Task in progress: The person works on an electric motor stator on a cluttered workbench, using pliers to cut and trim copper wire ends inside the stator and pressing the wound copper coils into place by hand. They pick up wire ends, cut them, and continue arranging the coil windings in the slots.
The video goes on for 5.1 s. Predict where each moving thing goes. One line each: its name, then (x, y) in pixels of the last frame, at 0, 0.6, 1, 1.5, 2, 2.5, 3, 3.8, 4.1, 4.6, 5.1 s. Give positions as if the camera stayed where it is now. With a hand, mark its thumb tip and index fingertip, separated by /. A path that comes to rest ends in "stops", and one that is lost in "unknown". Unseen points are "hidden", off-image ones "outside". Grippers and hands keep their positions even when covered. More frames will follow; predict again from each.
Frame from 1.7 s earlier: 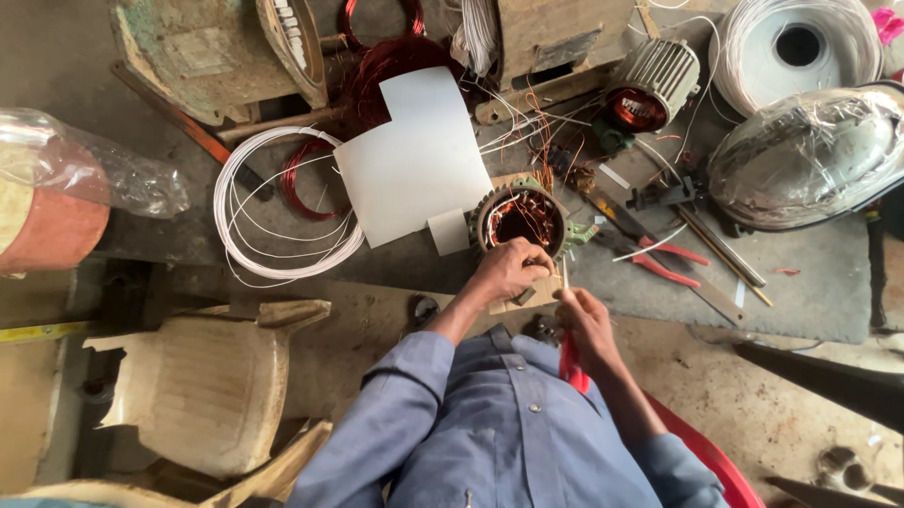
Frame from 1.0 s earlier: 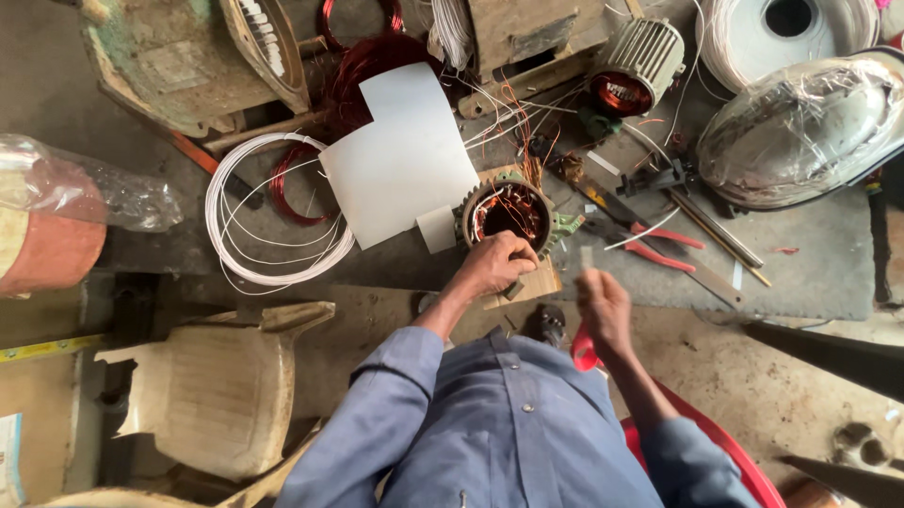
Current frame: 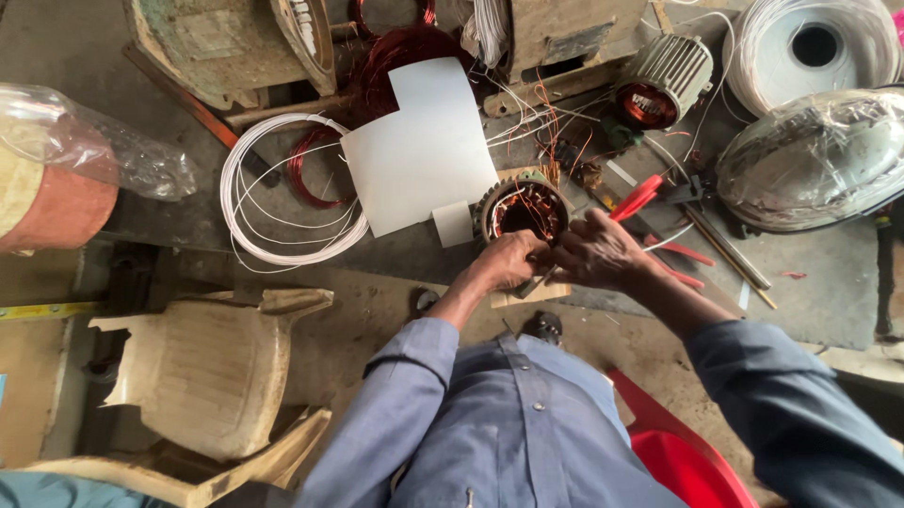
red-handled scissors: (600, 226) (658, 244) (620, 331) (594, 326) (587, 349) (548, 366) (543, 353) (644, 270) (648, 252) (585, 330) (587, 340)
left hand: (544, 268)/(558, 254) (553, 277)/(556, 270) (549, 275)/(553, 271) (545, 273)/(548, 270) (544, 271)/(545, 266) (538, 273)/(538, 269) (536, 271)/(537, 270) (541, 277)/(545, 272) (541, 279)/(546, 271) (544, 276)/(546, 272) (549, 279)/(553, 274)
right hand: (556, 286)/(570, 257) (586, 291)/(614, 270) (618, 271)/(615, 304) (594, 265)/(591, 293) (569, 303)/(572, 273) (558, 314)/(568, 289) (552, 300)/(551, 294) (572, 301)/(587, 276) (577, 295)/(591, 283) (558, 282)/(564, 288) (578, 280)/(572, 291)

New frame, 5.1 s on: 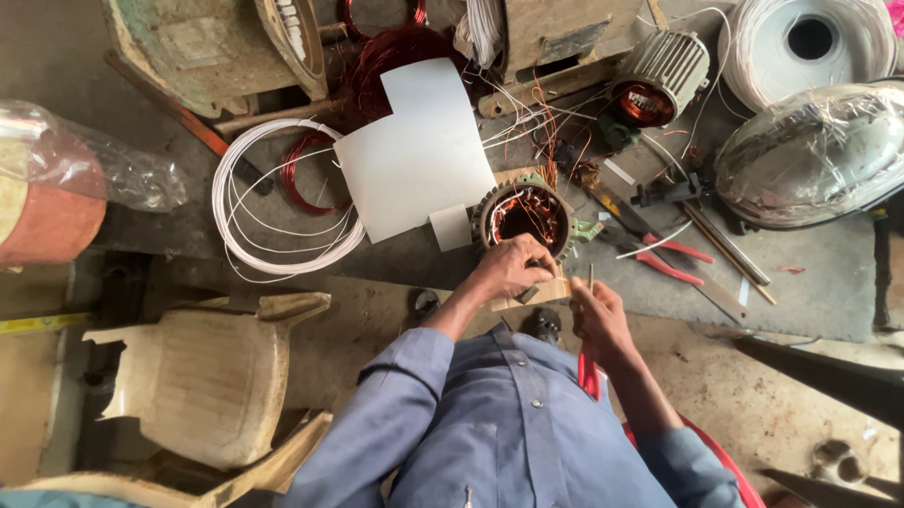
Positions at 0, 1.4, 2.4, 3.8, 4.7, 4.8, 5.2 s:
red-handled scissors: (588, 339) (657, 222) (586, 340) (537, 354) (613, 268) (624, 252) (608, 236)
left hand: (548, 279)/(553, 273) (550, 277)/(557, 268) (545, 280)/(551, 271) (528, 278)/(529, 273) (533, 278)/(536, 271) stops
right hand: (577, 278)/(572, 290) (587, 286)/(607, 274) (564, 316)/(563, 291) (545, 303)/(549, 291) (550, 298)/(559, 267) (559, 294)/(554, 274) (558, 284)/(543, 269)

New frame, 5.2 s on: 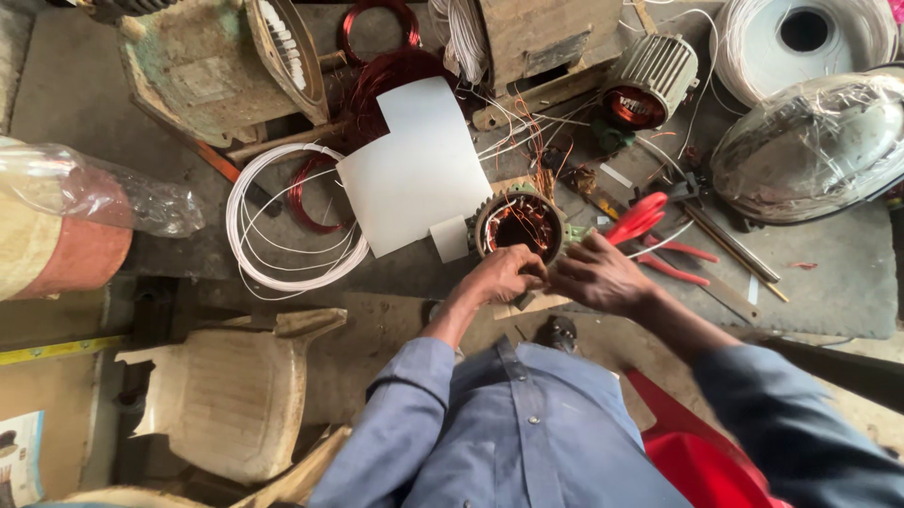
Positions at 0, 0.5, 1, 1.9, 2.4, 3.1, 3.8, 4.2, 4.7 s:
red-handled scissors: (609, 240) (564, 358) (541, 373) (551, 345) (634, 300) (588, 318) (591, 342) (563, 324) (613, 285)
right hand: (561, 291)/(545, 276) (547, 322)/(548, 292) (558, 314)/(560, 301) (556, 291)/(548, 293) (571, 300)/(587, 287) (552, 277)/(555, 279) (587, 282)/(575, 294) (549, 276)/(547, 288) (562, 292)/(575, 284)

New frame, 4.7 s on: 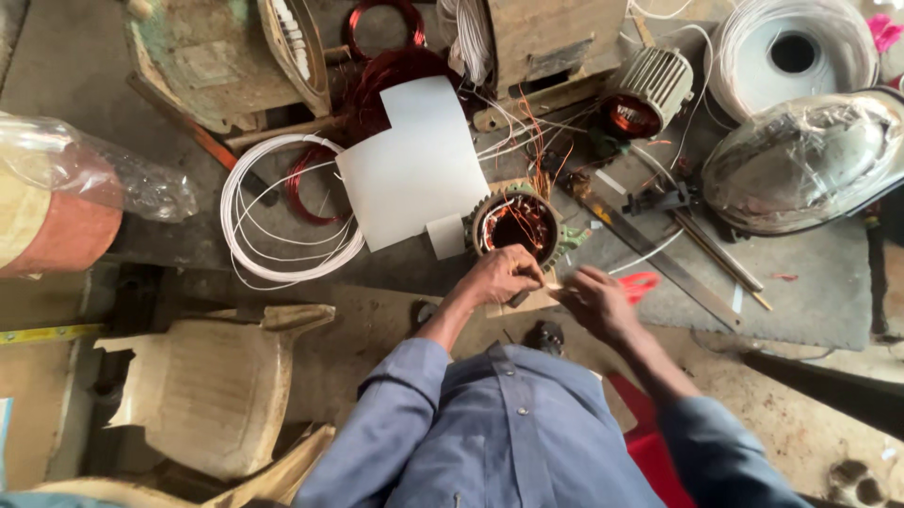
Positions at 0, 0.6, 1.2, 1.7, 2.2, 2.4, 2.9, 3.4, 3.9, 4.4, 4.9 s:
red-handled scissors: (603, 289) (607, 227) (548, 358) (529, 362) (578, 320) (602, 286) (641, 330) (613, 314) (613, 288) (623, 259) (629, 208)
left hand: (538, 288)/(541, 279) (537, 289)/(539, 282) (532, 297)/(535, 289) (528, 300)/(531, 294) (527, 297)/(531, 287) (524, 294)/(527, 285) (506, 286)/(503, 290) (559, 257)/(566, 248) (573, 272)/(575, 260) (559, 268)/(565, 259) (567, 269)/(572, 258)
right hand: (553, 294)/(566, 287) (556, 293)/(561, 274) (545, 317)/(543, 291) (540, 300)/(527, 310) (547, 302)/(551, 297) (543, 306)/(556, 284) (677, 271)/(657, 283) (599, 276)/(597, 275) (573, 279)/(585, 275) (580, 282)/(599, 267) (586, 277)/(593, 262)

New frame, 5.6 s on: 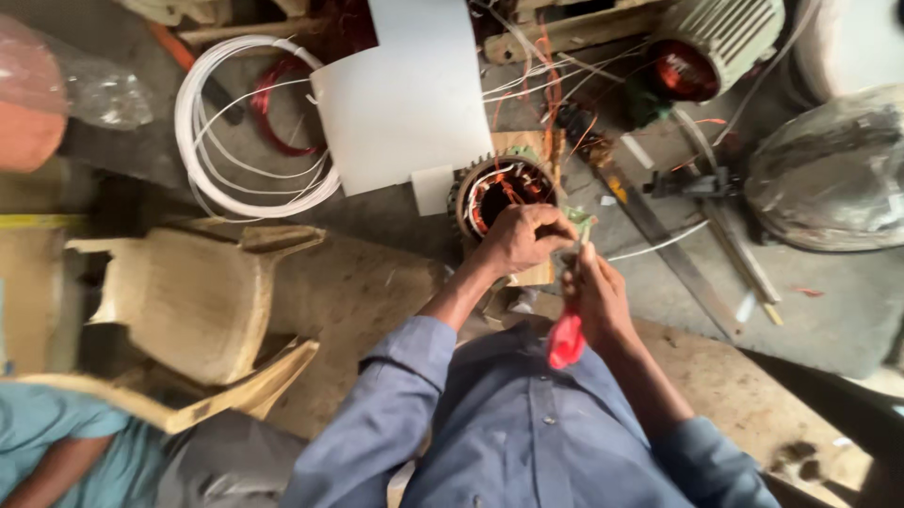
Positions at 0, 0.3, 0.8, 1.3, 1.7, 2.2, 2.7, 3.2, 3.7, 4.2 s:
red-handled scissors: (573, 303) (601, 305) (644, 229) (623, 282) (600, 284) (602, 303) (608, 282) (666, 227) (675, 165) (591, 292)
right hand: (589, 246)/(567, 258) (625, 254)/(598, 267) (574, 268)/(589, 240) (584, 259)/(589, 246) (562, 253)/(577, 261) (620, 264)/(604, 267) (596, 238)/(591, 245) (595, 256)/(613, 237) (590, 255)/(612, 223) (584, 242)/(577, 256)

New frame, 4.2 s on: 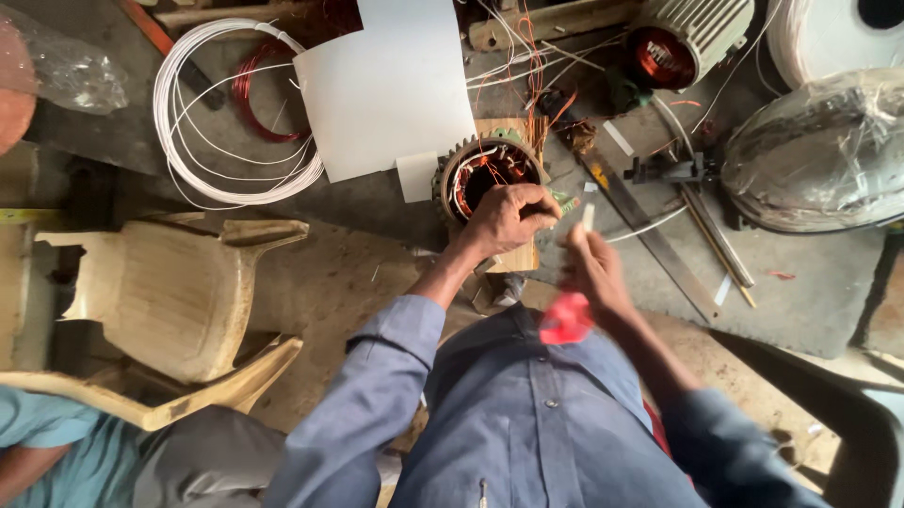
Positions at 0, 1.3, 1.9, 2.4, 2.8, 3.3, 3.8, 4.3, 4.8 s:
red-handled scissors: (575, 279) (632, 177) (596, 287) (583, 265) (616, 255) (556, 277) (629, 228) (668, 234) (575, 243)
left hand: (554, 219)/(554, 211) (540, 221)/(547, 210) (535, 228)/(536, 218) (541, 221)/(541, 211) (543, 223)/(546, 216) (538, 215)/(541, 210) (539, 217)/(544, 212) (548, 217)/(552, 211) (534, 212)/(538, 202)
right hand: (568, 230)/(561, 245) (553, 237)/(569, 218) (591, 234)/(581, 255) (547, 246)/(553, 246) (573, 225)/(586, 235) (554, 218)/(545, 246) (565, 238)/(583, 225) (605, 256)/(601, 222) (553, 232)/(546, 203)

